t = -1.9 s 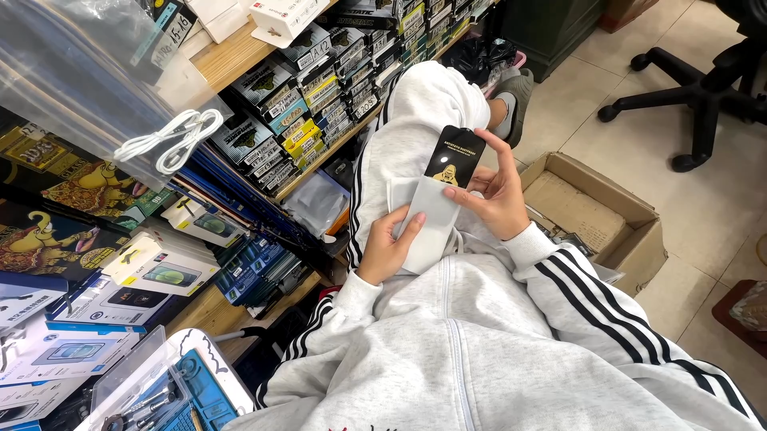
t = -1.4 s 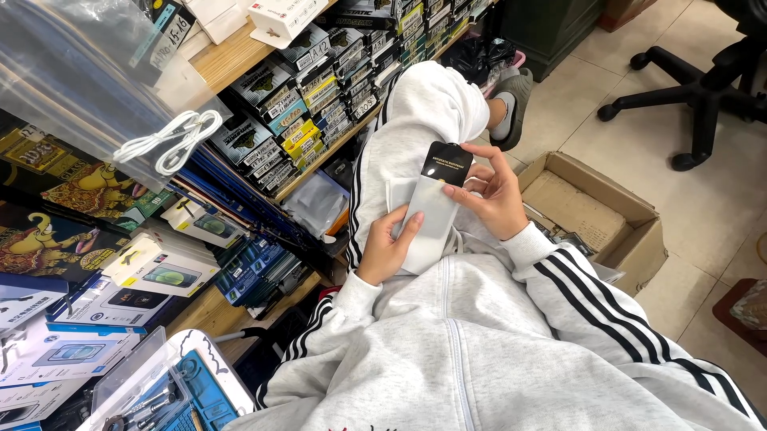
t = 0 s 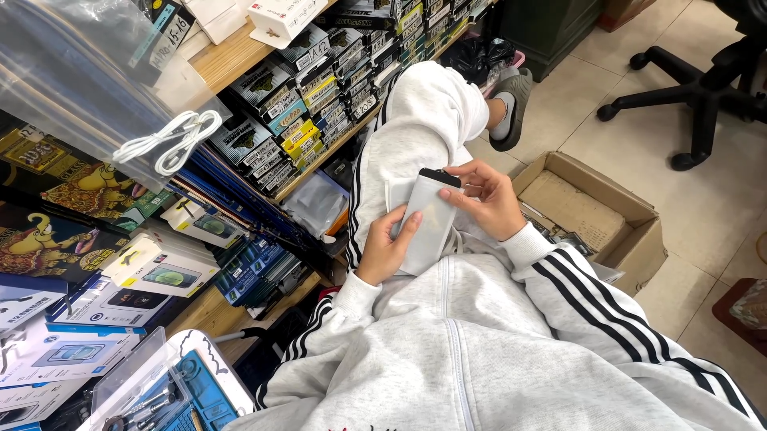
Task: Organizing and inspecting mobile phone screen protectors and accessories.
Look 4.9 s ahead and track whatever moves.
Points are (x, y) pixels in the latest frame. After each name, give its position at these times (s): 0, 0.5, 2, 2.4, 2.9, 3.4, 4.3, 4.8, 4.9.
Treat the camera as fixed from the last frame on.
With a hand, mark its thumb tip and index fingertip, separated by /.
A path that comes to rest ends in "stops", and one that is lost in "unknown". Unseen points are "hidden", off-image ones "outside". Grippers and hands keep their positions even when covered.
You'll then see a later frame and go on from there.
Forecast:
black screen protector with gold logo: (430, 208) (425, 226) (416, 227) (415, 226) (417, 224) (421, 216) (438, 201) (432, 203) (431, 206)
translucent white protector sleeves: (423, 225) (422, 229) (414, 225) (413, 225) (416, 224) (417, 218) (432, 210) (426, 212) (426, 213)
gray plastic wrapper: (605, 274) (605, 274) (598, 271) (594, 268) (606, 271) (640, 280) stops
left hand: (420, 217)/(428, 221) (421, 217)/(431, 214) (417, 214)/(434, 209) (416, 214)/(434, 208) (413, 217)/(434, 208) (420, 213)/(437, 205) (413, 211)/(418, 184) (424, 218)/(426, 201) (424, 220)/(427, 204)
right hand: (443, 194)/(448, 169) (440, 201)/(441, 182) (611, 277)/(616, 274) (590, 278)/(608, 273) (573, 189)/(576, 182) (427, 184)/(434, 151) (456, 164)/(457, 155) (465, 156)/(452, 159) (473, 153)/(454, 166)

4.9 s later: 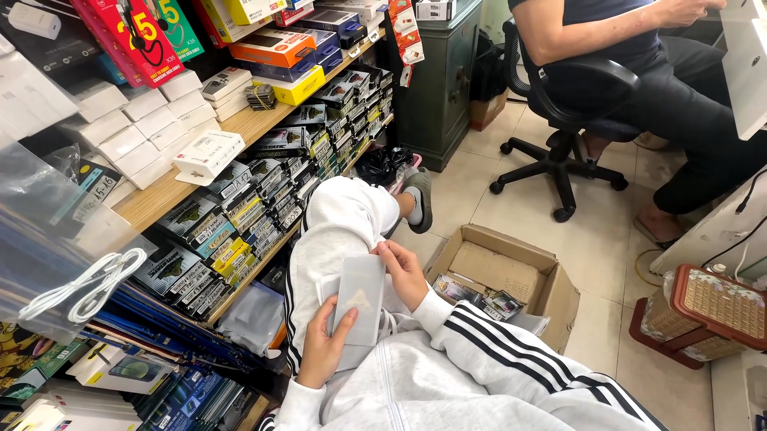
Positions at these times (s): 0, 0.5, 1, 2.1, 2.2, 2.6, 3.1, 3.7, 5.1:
black screen protector with gold logo: (358, 299) (357, 311) (358, 313) (359, 315) (359, 314) (359, 312) (363, 294) (364, 264) (365, 266)
right hand: (383, 246)/(371, 259) (363, 273)/(361, 275) (362, 271)/(359, 268) (360, 276)/(359, 280) (361, 276)/(360, 279) (363, 272)/(366, 283) (372, 257)/(368, 265) (370, 261)/(363, 267) (374, 257)/(370, 254)

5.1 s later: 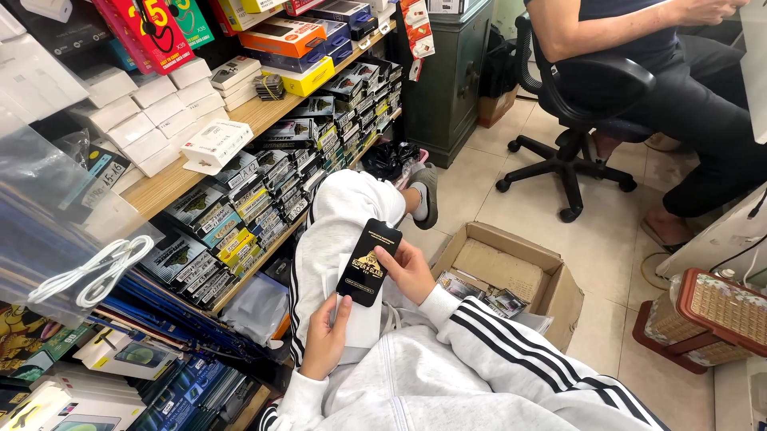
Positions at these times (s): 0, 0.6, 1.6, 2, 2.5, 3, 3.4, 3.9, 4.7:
black screen protector with gold logo: (369, 262) (361, 262) (362, 260) (363, 263) (361, 261) (363, 264) (362, 263) (348, 257) (348, 257)
left hand: (349, 301)/(358, 305) (341, 299)/(350, 310) (341, 300)/(353, 297) (342, 300)/(355, 300) (340, 300)/(350, 310) (342, 300)/(354, 300) (341, 300)/(352, 309) (327, 296)/(344, 294) (327, 296)/(343, 295)
right hand: (379, 253)/(374, 250) (367, 267)/(360, 235) (357, 298)/(336, 279) (364, 278)/(347, 253) (357, 295)/(338, 273) (369, 268)/(358, 236) (371, 260)/(365, 224) (354, 300)/(336, 294) (364, 282)/(348, 272)

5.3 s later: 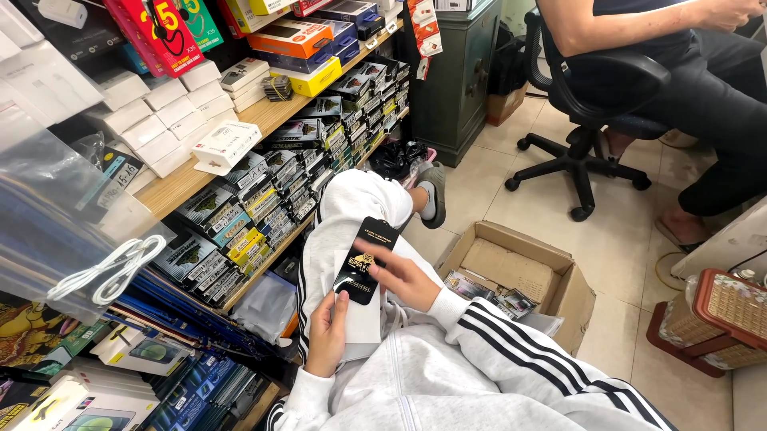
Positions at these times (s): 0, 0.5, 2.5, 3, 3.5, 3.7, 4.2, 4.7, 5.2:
black screen protector with gold logo: (366, 260) (370, 260) (373, 268) (378, 259) (373, 263) (373, 253) (360, 255) (353, 255) (349, 252)
translucent white protector sleeves: (362, 320) (366, 320) (368, 307) (368, 306) (368, 305) (366, 306) (358, 312) stops
left hand: (344, 297)/(357, 301) (348, 297)/(360, 302) (352, 296)/(359, 285) unknown
right hand: (372, 271)/(357, 244) (375, 273)/(360, 245) (387, 257)/(380, 226) (376, 282)/(354, 276) (374, 288)/(354, 265) (374, 288)/(354, 278) (370, 269)/(360, 232) (367, 281)/(351, 266) (362, 299)/(344, 287)

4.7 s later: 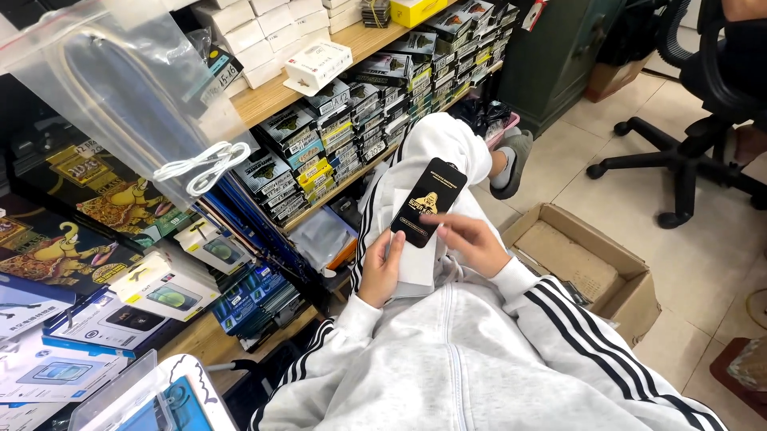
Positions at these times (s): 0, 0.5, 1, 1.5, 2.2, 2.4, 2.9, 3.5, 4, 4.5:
black screen protector with gold logo: (428, 202) (425, 199) (432, 204) (436, 207) (444, 213) (445, 212) (442, 214) (440, 210) stops
right hand: (438, 230)/(425, 212) (429, 247)/(414, 231) (454, 215)/(453, 180) (425, 250)/(412, 211) (435, 235)/(431, 197) (424, 251)/(409, 229) (451, 213)/(465, 164) (437, 233)/(427, 205) (440, 232)/(432, 198) (445, 231)/(435, 198)

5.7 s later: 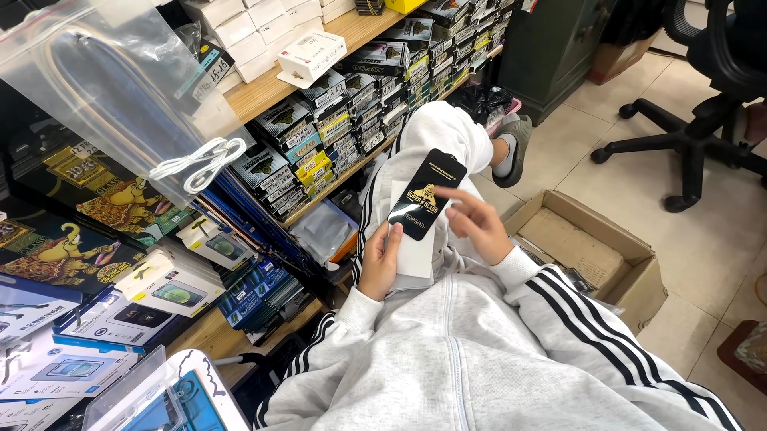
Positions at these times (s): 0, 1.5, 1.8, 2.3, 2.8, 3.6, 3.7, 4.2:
black screen protector with gold logo: (427, 194) (440, 203) (439, 202) (437, 203) (430, 197) (431, 198) (434, 201) (436, 202)
right hand: (450, 213)/(436, 189) (423, 243)/(409, 208) (427, 237)/(415, 203) (443, 207)/(455, 158) (423, 242)/(408, 228) (451, 209)/(455, 164) (441, 212)/(450, 157) (432, 229)/(422, 199)

